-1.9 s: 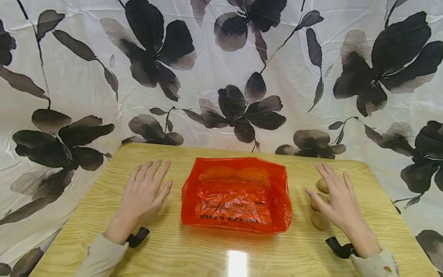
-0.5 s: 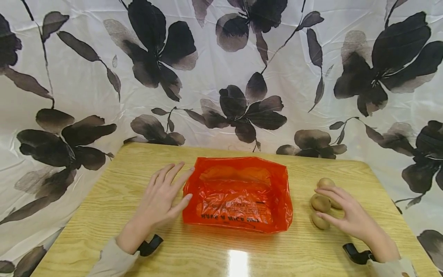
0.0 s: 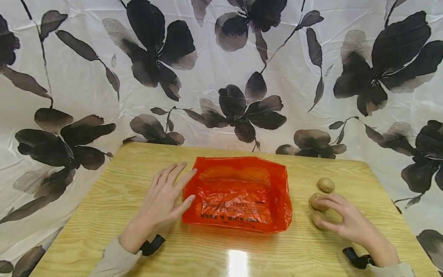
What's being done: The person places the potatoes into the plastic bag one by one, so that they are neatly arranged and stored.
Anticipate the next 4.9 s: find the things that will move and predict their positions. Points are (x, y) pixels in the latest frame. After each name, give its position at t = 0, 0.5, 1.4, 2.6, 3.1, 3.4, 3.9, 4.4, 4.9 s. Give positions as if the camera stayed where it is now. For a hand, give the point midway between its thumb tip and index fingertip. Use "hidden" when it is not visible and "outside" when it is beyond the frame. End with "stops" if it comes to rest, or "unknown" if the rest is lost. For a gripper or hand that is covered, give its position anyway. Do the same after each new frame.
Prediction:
small tan potato: (319, 220) (319, 220) (318, 222) (314, 224) (315, 221) (315, 220) (314, 214) (313, 210) (311, 206)
right hand: (308, 212) (306, 217) (309, 222) (303, 224) (303, 222) (304, 219) (304, 214) (306, 209) (303, 205)

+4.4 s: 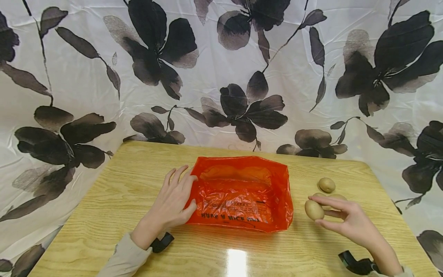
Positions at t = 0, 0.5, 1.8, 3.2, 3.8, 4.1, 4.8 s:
small tan potato: (314, 210) (312, 206) (292, 189) (261, 175) (244, 173) (235, 175) (222, 181)
right hand: (307, 209) (305, 205) (282, 189) (252, 175) (234, 175) (225, 178) (215, 184)

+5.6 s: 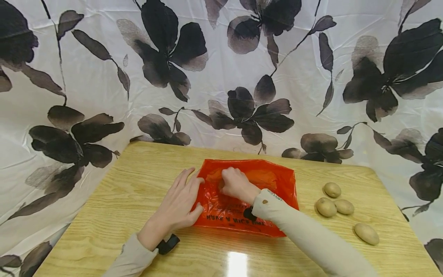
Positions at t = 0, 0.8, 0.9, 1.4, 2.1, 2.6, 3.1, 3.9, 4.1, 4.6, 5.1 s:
right hand: (217, 186) (218, 184) (219, 185) (217, 180) (231, 170) (257, 162) (294, 155) (326, 169) (325, 177) (322, 197) (321, 206)

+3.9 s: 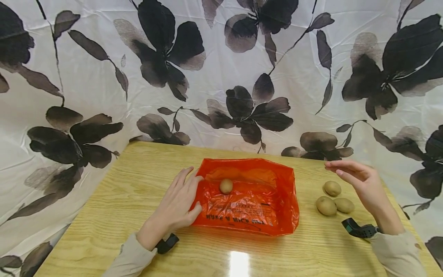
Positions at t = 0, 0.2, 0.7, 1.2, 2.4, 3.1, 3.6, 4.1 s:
right hand: (325, 167) (324, 176) (321, 195) (320, 205) (318, 205) stops

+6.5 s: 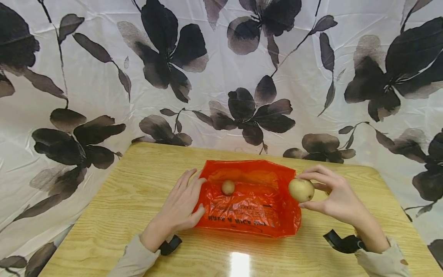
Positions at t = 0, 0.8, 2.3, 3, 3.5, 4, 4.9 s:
plump tan potato with a dark spot: (301, 190) (279, 178) (245, 185) stops
right hand: (291, 193) (268, 181) (238, 189) (235, 187) (235, 187) (238, 187) (243, 179)

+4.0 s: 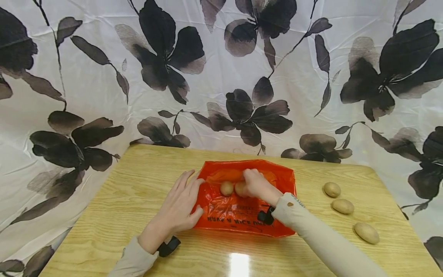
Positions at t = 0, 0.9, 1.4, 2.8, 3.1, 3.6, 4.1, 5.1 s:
right hand: (236, 187) (241, 180) (256, 176) (323, 160) (322, 165) (322, 177) (323, 186) (322, 189)

